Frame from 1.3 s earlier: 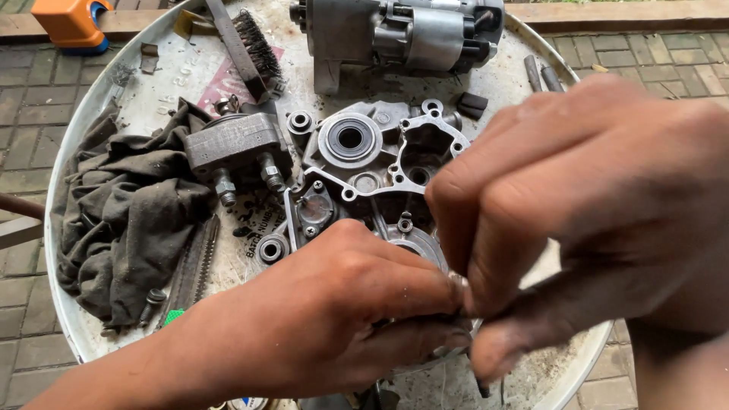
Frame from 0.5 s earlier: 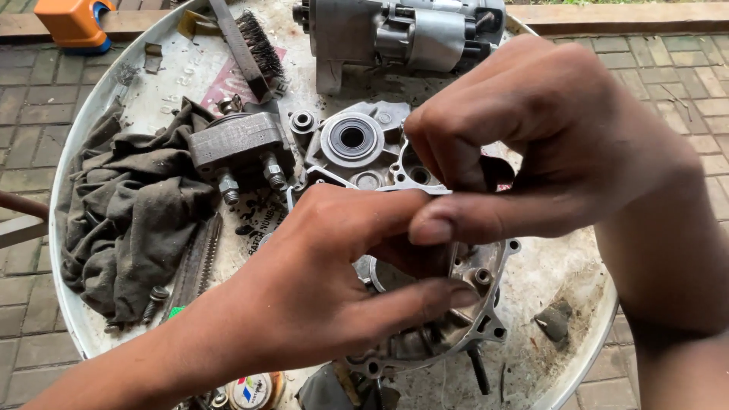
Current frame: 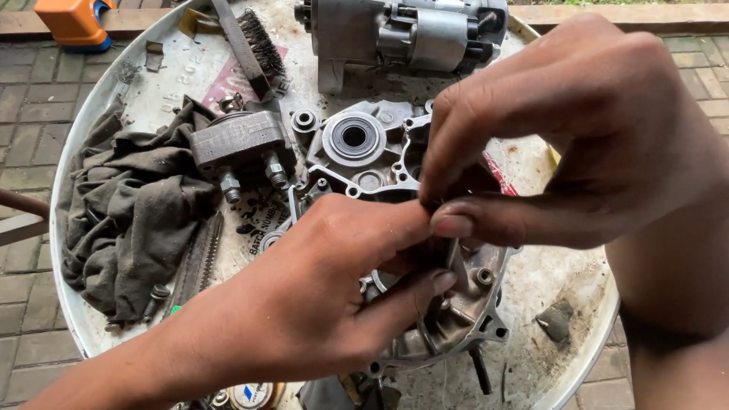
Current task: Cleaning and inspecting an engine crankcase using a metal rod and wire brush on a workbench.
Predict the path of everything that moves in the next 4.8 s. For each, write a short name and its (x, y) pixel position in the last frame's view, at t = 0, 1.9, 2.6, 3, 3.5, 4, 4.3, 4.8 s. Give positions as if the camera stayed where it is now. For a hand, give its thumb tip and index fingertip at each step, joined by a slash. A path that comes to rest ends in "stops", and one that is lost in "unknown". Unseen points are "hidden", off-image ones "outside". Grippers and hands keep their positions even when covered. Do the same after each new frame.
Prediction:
thin dark metal rod: (451, 253) (473, 276) (481, 254) (452, 251) (462, 279) (469, 255) (483, 306) (483, 283)
left hand: (452, 282)/(467, 256) (470, 327)/(451, 290) (470, 311)/(481, 261) (464, 299)/(461, 254) (481, 320)/(455, 288) (466, 302)/(452, 277) (477, 332)/(459, 289) (476, 324)/(461, 290)

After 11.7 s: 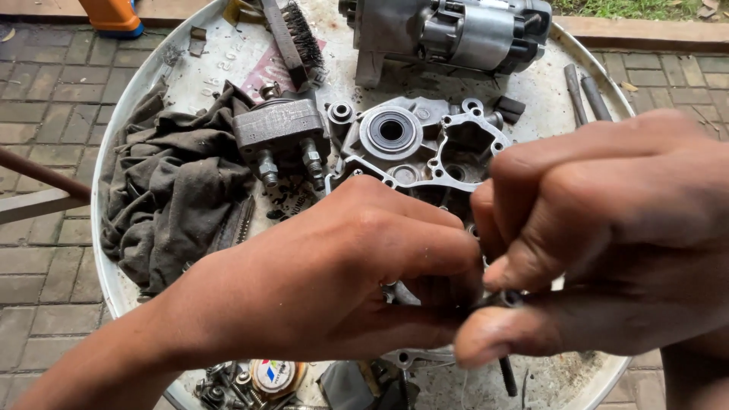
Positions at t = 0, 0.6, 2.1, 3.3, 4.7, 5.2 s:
thin dark metal rod: (487, 302) (445, 266) (453, 257) (457, 274) (440, 249) (432, 310)
left hand: (477, 334)/(440, 309) (466, 328)/(438, 286) (460, 301)/(472, 300) (468, 302)/(448, 286) (465, 309)/(439, 262) (473, 331)/(464, 302)

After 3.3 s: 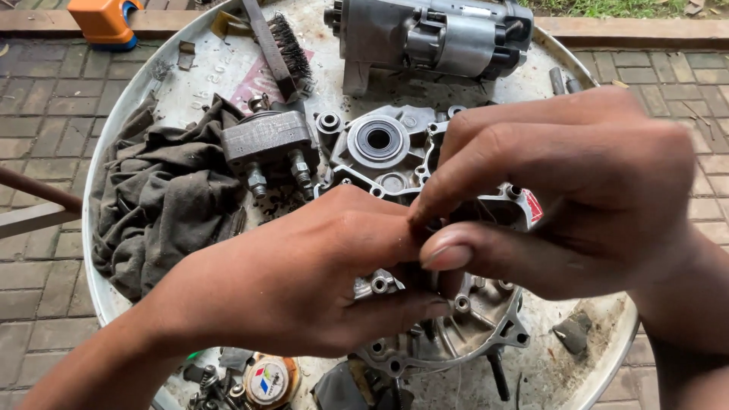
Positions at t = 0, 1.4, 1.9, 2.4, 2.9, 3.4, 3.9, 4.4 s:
thin dark metal rod: (433, 282) (421, 256) (422, 316) (426, 318) (429, 320) (433, 322) (398, 268) (362, 246)
left hand: (447, 309)/(427, 294) (446, 316)/(421, 270) (453, 338)/(444, 309) (445, 317)/(443, 314) (467, 340)/(468, 314) (450, 336)/(438, 307) (434, 316)/(402, 305) (416, 312)/(383, 299)

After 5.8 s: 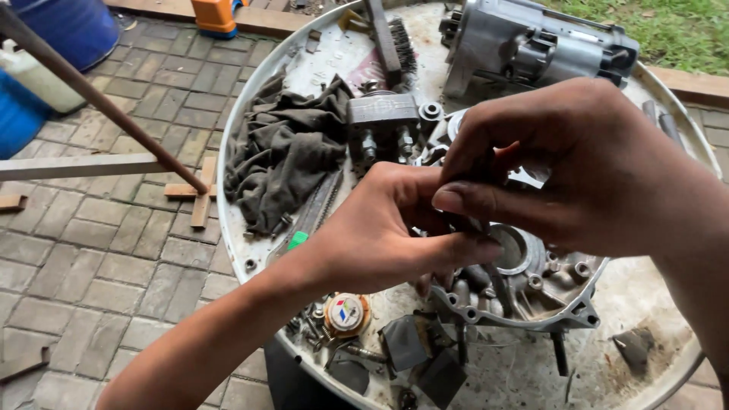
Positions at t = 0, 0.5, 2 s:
thin dark metal rod: (483, 253) (476, 236) (467, 234)
left hand: (492, 250)/(490, 233) (489, 245)/(471, 248) (481, 251)/(456, 247)
right hand: (440, 206)/(446, 197) (426, 199)/(462, 202) (430, 204)/(440, 193)

